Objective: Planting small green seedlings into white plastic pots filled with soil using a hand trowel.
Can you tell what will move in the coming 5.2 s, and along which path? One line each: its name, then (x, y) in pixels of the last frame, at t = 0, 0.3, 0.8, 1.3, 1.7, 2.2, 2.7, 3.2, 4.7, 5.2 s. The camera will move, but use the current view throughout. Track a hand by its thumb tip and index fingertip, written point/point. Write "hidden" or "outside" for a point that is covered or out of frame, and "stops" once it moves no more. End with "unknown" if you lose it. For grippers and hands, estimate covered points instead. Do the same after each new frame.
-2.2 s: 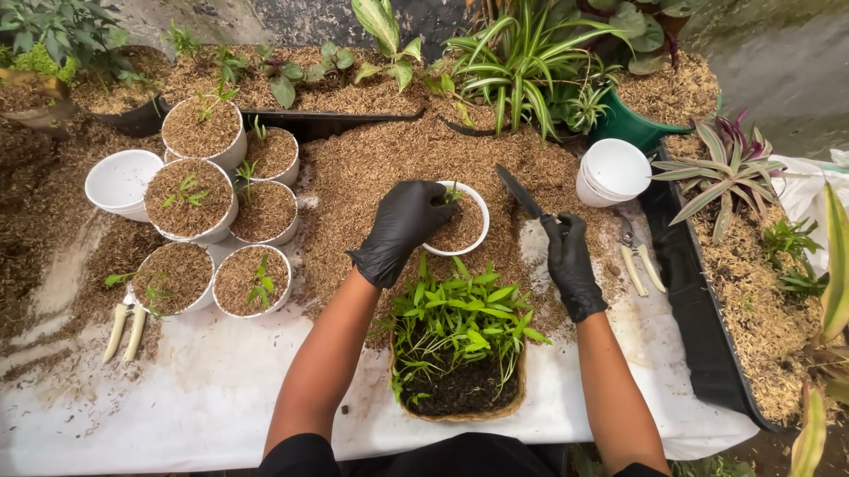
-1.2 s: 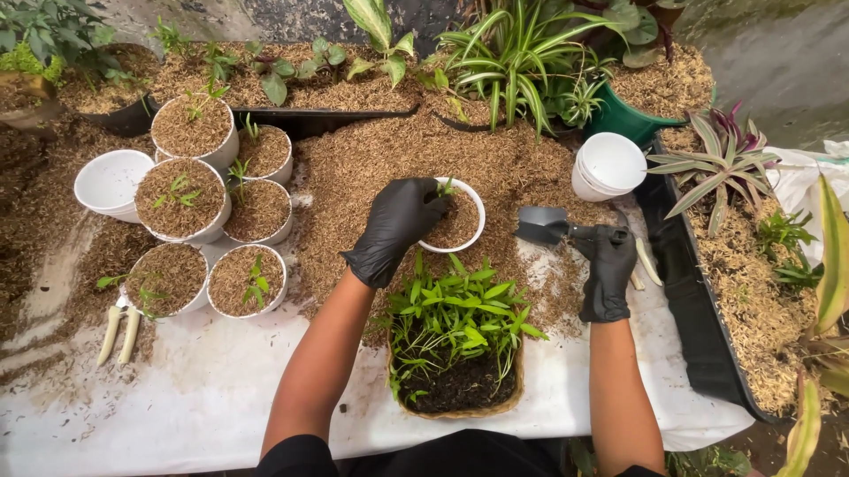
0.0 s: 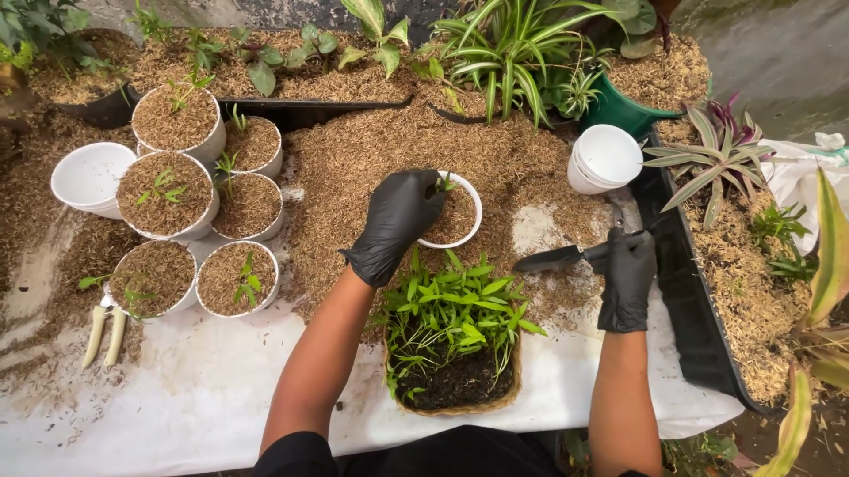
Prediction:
black hand trowel: (573, 256) (558, 242) (548, 203) (581, 238) (570, 229) (563, 195) (582, 187) (505, 195) (565, 255) (554, 248)
left hand: (446, 202)/(445, 190) (445, 203)/(444, 197) (445, 203)/(444, 198) (445, 205)/(444, 200) (442, 205)/(441, 200) (443, 205)/(442, 199) (445, 206)/(444, 198) (444, 207)/(443, 201) (452, 251)/(400, 184) (467, 259)/(398, 187)
right hand: (614, 232)/(611, 240) (603, 231)/(608, 239) (608, 190)/(616, 199) (626, 231)/(628, 239) (622, 225)/(626, 234) (630, 209)/(633, 214) (574, 219)/(566, 207) (484, 196)/(482, 192) (565, 270)/(564, 257) (560, 262)/(566, 251)

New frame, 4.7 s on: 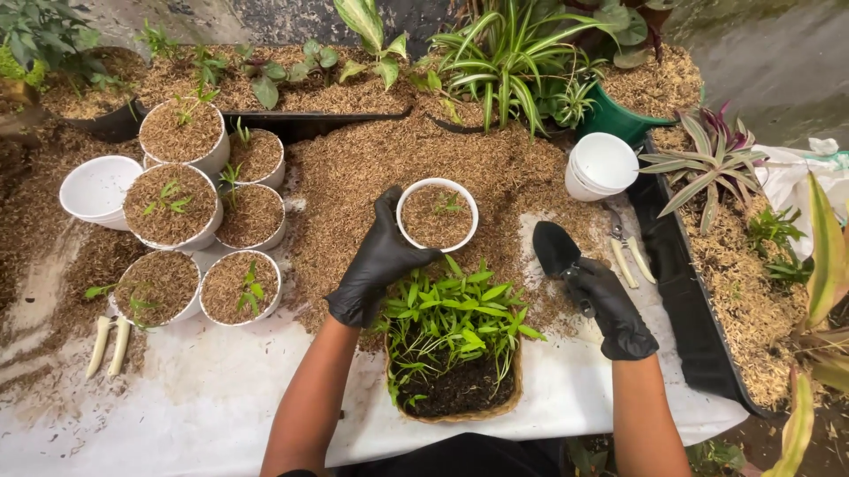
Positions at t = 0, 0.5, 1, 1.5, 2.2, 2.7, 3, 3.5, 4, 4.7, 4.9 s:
black hand trowel: (565, 261) (554, 254) (566, 263) (512, 191) (575, 244) (537, 273) (530, 252) (553, 247) (545, 221) (580, 251) (546, 249)
left hand: (452, 257)/(401, 192) (467, 264)/(399, 196) (447, 249)/(402, 185) (450, 258)/(411, 185) (445, 264)/(409, 165) (451, 260)/(415, 164) (462, 260)/(412, 172) (446, 261)/(425, 169) (481, 252)/(417, 171) (452, 267)/(438, 165) (456, 264)/(436, 163)
right hand: (566, 276)/(565, 263) (560, 268)/(566, 257) (576, 277)/(576, 264) (535, 204)/(536, 182) (584, 252)/(592, 248) (546, 289)/(544, 286) (528, 271)/(530, 269) (557, 262)/(559, 259) (551, 236)/(557, 226) (591, 270)/(597, 261) (554, 264)/(555, 255)

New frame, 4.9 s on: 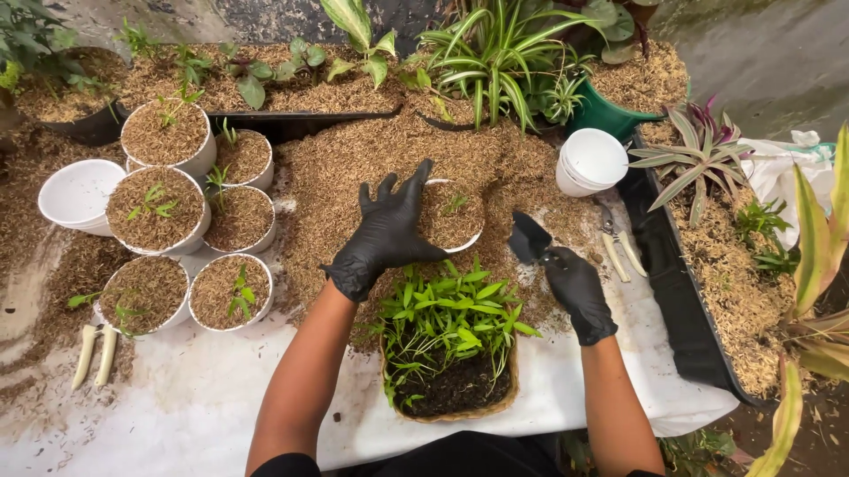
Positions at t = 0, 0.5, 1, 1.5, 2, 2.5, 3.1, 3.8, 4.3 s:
black hand trowel: (537, 246) (551, 244) (557, 223) (546, 208) (536, 277) (535, 243) (537, 214) (558, 149) (502, 178)
left hand: (448, 263)/(426, 163) (458, 262)/(426, 168) (474, 242)/(413, 165) (474, 254)/(418, 168) (454, 263)/(438, 153) (465, 260)/(412, 173) (469, 256)/(411, 177) (448, 257)/(417, 178) (446, 257)/(417, 181)
right hand: (546, 261)/(546, 252) (559, 261)/(561, 250) (575, 251)/(575, 233) (563, 227)/(571, 215) (546, 292)/(549, 285) (539, 261)/(544, 252) (555, 248)/(562, 235) (521, 174)/(524, 167) (487, 194)/(490, 182)

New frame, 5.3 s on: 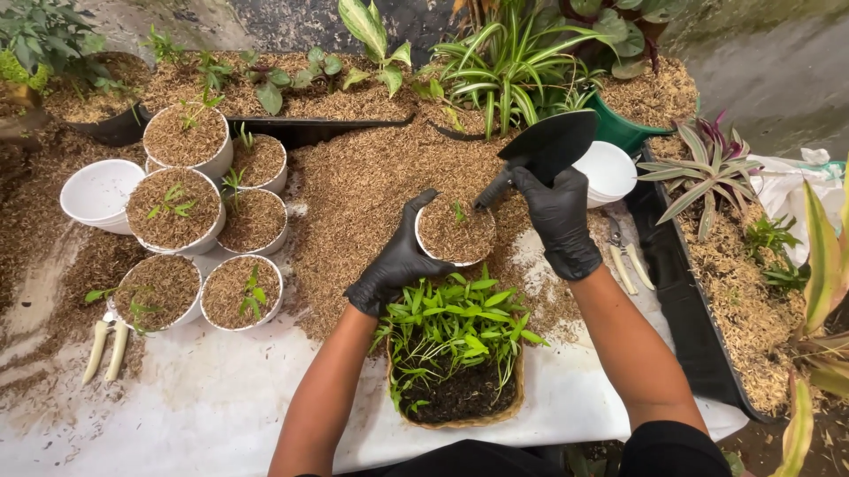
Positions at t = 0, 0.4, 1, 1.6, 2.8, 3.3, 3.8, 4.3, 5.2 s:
black hand trowel: (537, 152) (496, 139) (468, 146) (473, 129) (553, 201) (573, 241) (555, 244) (544, 207) (516, 221)
left hand: (460, 267)/(433, 193) (461, 265)/(433, 189) (461, 271)/(434, 192) (456, 265)/(428, 194) (463, 263)/(429, 184) (480, 272)/(434, 190) stops
right hand: (516, 172)/(520, 168) (480, 161)/(484, 153) (452, 170)/(452, 159) (459, 157)/(459, 146) (549, 222)/(549, 209) (579, 262)/(586, 250) (562, 256)/(564, 250) (555, 226)/(564, 211) (538, 248)/(524, 229)

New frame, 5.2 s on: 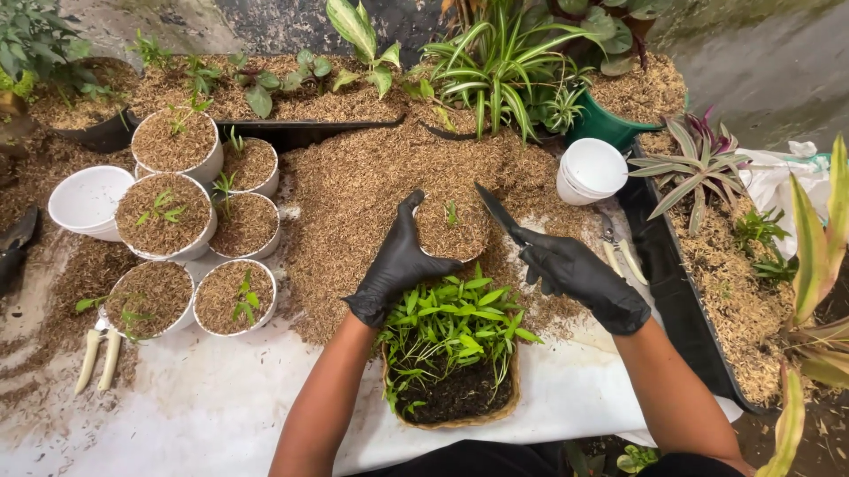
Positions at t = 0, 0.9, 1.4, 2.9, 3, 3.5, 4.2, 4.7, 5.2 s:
black hand trowel: (507, 223) (498, 210) (525, 211) (534, 208) (540, 210) (495, 241) (496, 220) (493, 230) (498, 232)
left hand: (471, 270)/(425, 192) (462, 274)/(424, 194) (463, 277)/(424, 188) (439, 269)/(438, 187) (439, 269)/(438, 187) (441, 268)/(431, 188) (451, 267)/(426, 191) (449, 267)/(429, 188) (467, 273)/(418, 200)
right hand: (529, 249)/(516, 231) (526, 227)/(510, 211) (543, 236)/(535, 209) (552, 231)/(545, 211) (555, 244)/(546, 220) (513, 271)/(496, 247) (521, 243)/(510, 225) (518, 257)/(504, 237) (517, 263)/(508, 241)

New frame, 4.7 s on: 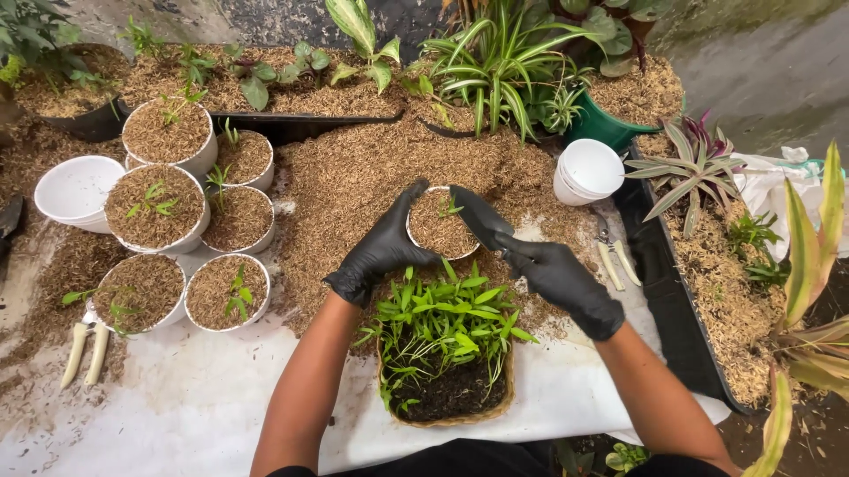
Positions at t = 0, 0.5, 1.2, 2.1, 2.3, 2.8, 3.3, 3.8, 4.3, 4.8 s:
black hand trowel: (491, 228) (495, 229) (498, 232) (506, 232) (494, 237) (514, 194) (528, 169) (494, 131) (550, 249) (533, 286)
left hand: (446, 265)/(427, 184) (464, 270)/(416, 196) (458, 270)/(418, 183) (454, 269)/(425, 169) (456, 268)/(427, 165) (470, 267)/(409, 180) (464, 283)/(396, 194) (458, 280)/(404, 202) (453, 277)/(425, 167) (460, 267)/(430, 160)
right hand: (515, 255)/(501, 235) (514, 261)/(506, 239) (512, 263)/(504, 240) (517, 261)/(512, 241) (501, 274)/(498, 247) (470, 248)/(485, 253) (483, 209)/(491, 212) (459, 176)/(476, 185) (554, 270)/(562, 284) (540, 299)/(545, 313)

